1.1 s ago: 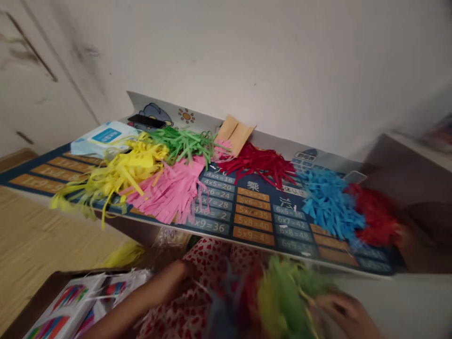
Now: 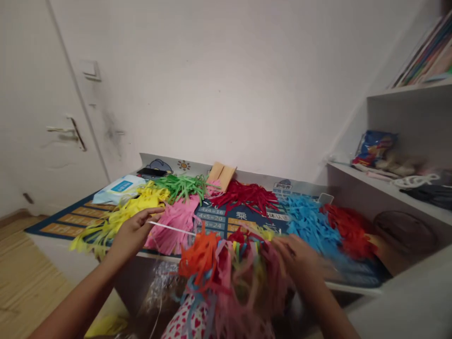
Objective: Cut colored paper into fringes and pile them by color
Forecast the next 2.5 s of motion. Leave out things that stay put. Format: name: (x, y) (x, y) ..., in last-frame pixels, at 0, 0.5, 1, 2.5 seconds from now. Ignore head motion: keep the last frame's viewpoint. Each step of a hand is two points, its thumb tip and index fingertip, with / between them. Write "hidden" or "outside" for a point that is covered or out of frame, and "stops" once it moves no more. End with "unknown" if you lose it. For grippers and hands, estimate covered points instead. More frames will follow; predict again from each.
multicolored paper tassel garland on a white string: (237, 271) (232, 246) (225, 233) (229, 245)
left hand: (159, 219)/(162, 215) (165, 192)/(169, 191) unknown
right hand: (276, 245)/(272, 248) (268, 217)/(265, 222) (262, 208)/(259, 212) (243, 214)/(241, 215)

